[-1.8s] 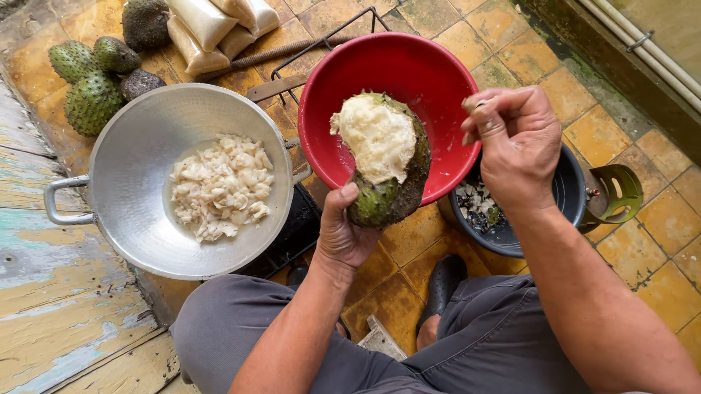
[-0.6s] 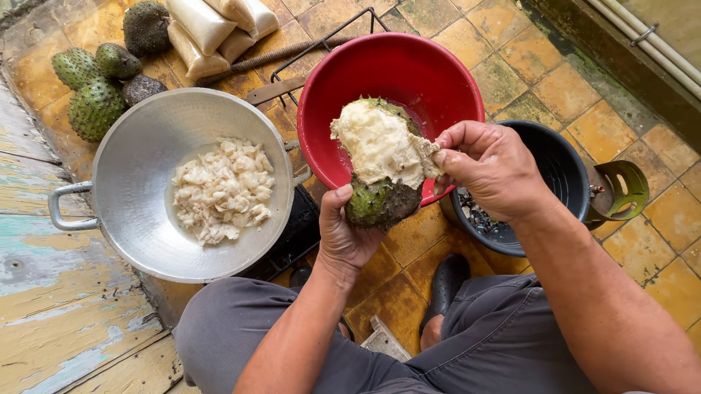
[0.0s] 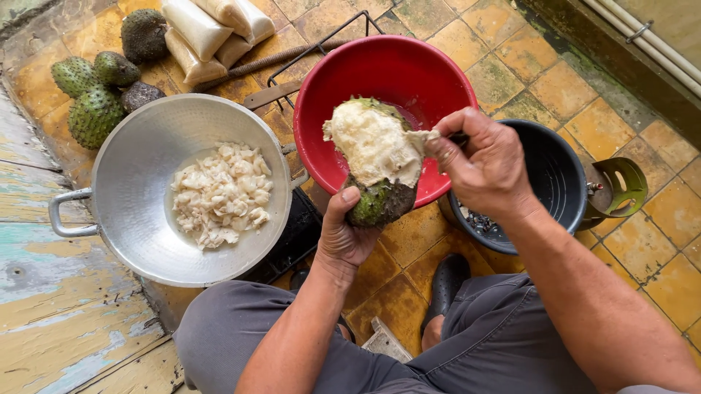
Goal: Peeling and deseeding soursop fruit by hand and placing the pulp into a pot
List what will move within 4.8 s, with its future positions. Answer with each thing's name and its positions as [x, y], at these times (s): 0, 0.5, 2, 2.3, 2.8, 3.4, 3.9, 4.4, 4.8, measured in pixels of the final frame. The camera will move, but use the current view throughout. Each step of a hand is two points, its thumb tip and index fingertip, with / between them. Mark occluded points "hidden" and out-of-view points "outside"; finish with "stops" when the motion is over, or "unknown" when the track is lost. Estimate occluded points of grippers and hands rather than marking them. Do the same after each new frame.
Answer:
left hand: [357, 190]/[368, 157] [346, 186]/[369, 157] [366, 189]/[375, 158] [371, 189]/[368, 158] [345, 181]/[357, 150] [352, 184]/[365, 154] [372, 190]/[362, 148] [370, 191]/[369, 156] [366, 192]/[368, 161]
right hand: [433, 137]/[434, 142] [519, 151]/[516, 147] [411, 170]/[417, 169] [407, 161]/[422, 168] [549, 161]/[530, 137] [533, 136]/[531, 135] [418, 170]/[419, 152] [430, 163]/[430, 159] [426, 152]/[422, 152]

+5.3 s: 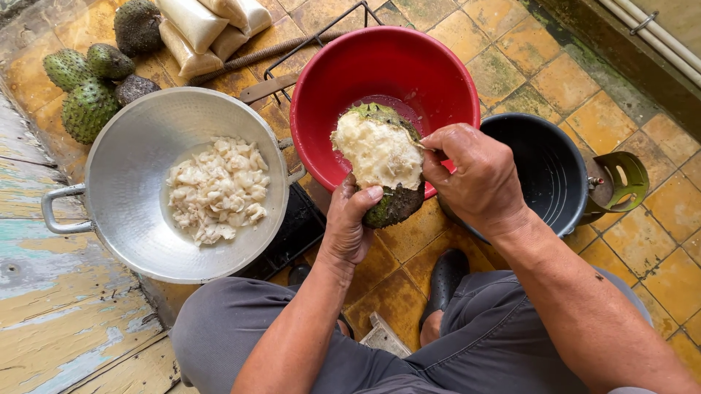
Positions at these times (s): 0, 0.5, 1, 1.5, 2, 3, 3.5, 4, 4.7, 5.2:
partly peeled soursop: [381, 162] [407, 173] [405, 176] [389, 166] [362, 153] [353, 138] [355, 139] [345, 140] [344, 144] [338, 142]
left hand: [379, 195]/[376, 160] [389, 207]/[398, 168] [393, 207]/[397, 171] [387, 205]/[382, 171] [346, 183]/[357, 150] [369, 165]/[352, 137] [377, 166]/[358, 140] [362, 163]/[346, 139] [346, 159]/[349, 150] [334, 154]/[346, 143]
right hand: [422, 144]/[423, 147] [478, 118]/[480, 118] [452, 141]/[440, 137] [428, 128]/[431, 133] [463, 112]/[453, 111] [384, 183]/[380, 150] [385, 184]/[391, 166] [375, 194]/[383, 171] [367, 181]/[389, 178] [403, 144]/[405, 146]

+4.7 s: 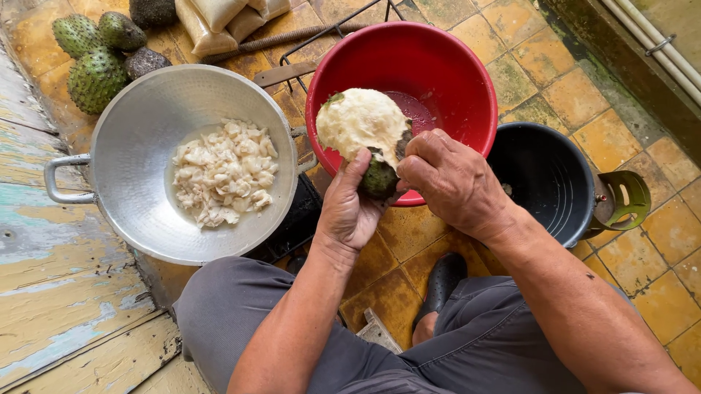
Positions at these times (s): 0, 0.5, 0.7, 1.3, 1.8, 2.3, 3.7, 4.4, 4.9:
partly peeled soursop: [364, 138] [359, 135] [355, 131] [363, 134] [366, 135] [371, 137] [387, 149] [363, 137] [363, 143]
left hand: [365, 154]/[367, 145] [354, 147]/[366, 137] [370, 149]/[365, 140] [401, 157]/[375, 154] [405, 165]/[378, 142] [409, 172]/[382, 149] [390, 165]/[382, 163] [361, 170]/[362, 140] [369, 169]/[360, 147]
right hand: [389, 178]/[410, 177] [428, 143]/[430, 145] [408, 153]/[410, 132] [422, 142]/[420, 147] [421, 149]/[417, 131] [430, 140]/[431, 139] [448, 127]/[445, 128] [545, 172]/[535, 163] [438, 160]/[433, 146]

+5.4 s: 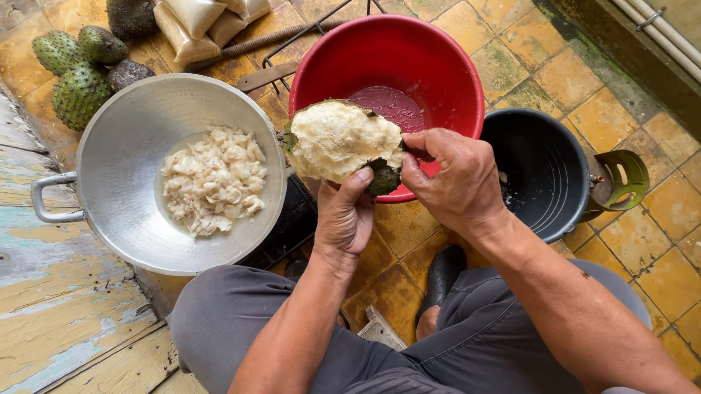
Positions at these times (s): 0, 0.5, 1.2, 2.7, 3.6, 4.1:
partly peeled soursop: [344, 144] [343, 146] [339, 148] [365, 159] [370, 167] [376, 161]
left hand: [369, 173]/[349, 149] [363, 172]/[345, 152] [326, 169]/[327, 140] [374, 169]/[351, 148] [336, 175]/[361, 152] [344, 156]/[371, 143]
right hand: [405, 150]/[404, 139] [402, 147]/[397, 130] [396, 162]/[406, 161] [415, 167]/[411, 158] [429, 156]/[443, 152] [422, 143]/[436, 140]

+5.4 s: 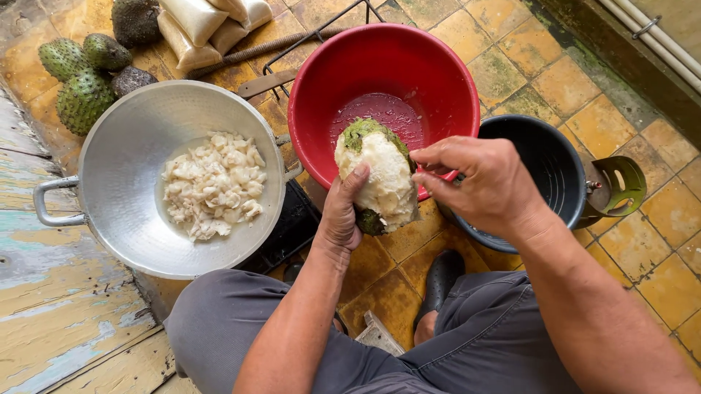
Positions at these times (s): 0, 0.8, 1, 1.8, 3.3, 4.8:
left hand: [364, 168]/[369, 152] [377, 176]/[370, 153] [372, 179]/[371, 152] [338, 171]/[379, 147] [414, 216]/[385, 161] [417, 206]/[377, 162]
right hand: [426, 176]/[417, 163] [421, 160]/[417, 149] [426, 162]/[422, 154] [486, 130]/[492, 117] [418, 157]/[417, 150] [405, 154]/[406, 150]

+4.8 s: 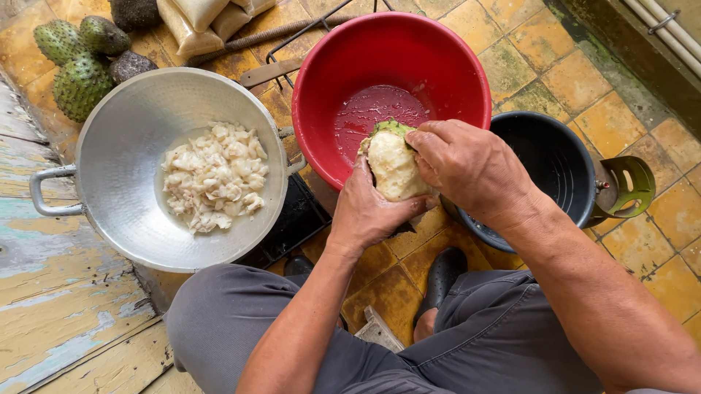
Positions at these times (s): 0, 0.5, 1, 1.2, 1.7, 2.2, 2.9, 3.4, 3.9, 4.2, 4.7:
partly peeled soursop: [396, 167] [402, 167] [402, 169] [404, 169] [403, 171] [399, 159] [405, 157] [403, 158] [401, 156] [410, 163] [409, 166]
left hand: [430, 203]/[387, 157] [435, 211]/[395, 154] [426, 207]/[389, 151] [426, 212]/[388, 160] [428, 206]/[386, 164] [431, 198]/[382, 142] [434, 202]/[387, 144] [432, 207]/[384, 138] [432, 206]/[382, 143] [440, 220]/[397, 143] [427, 221]/[407, 148]
right hand: [419, 149]/[420, 145] [430, 136]/[429, 137] [420, 158]/[416, 138] [421, 156]/[421, 145] [425, 142]/[426, 143] [425, 144]/[420, 128] [438, 120]/[440, 130] [437, 146]/[427, 120] [433, 139]/[422, 114] [454, 126]/[438, 120] [456, 137]/[438, 117]

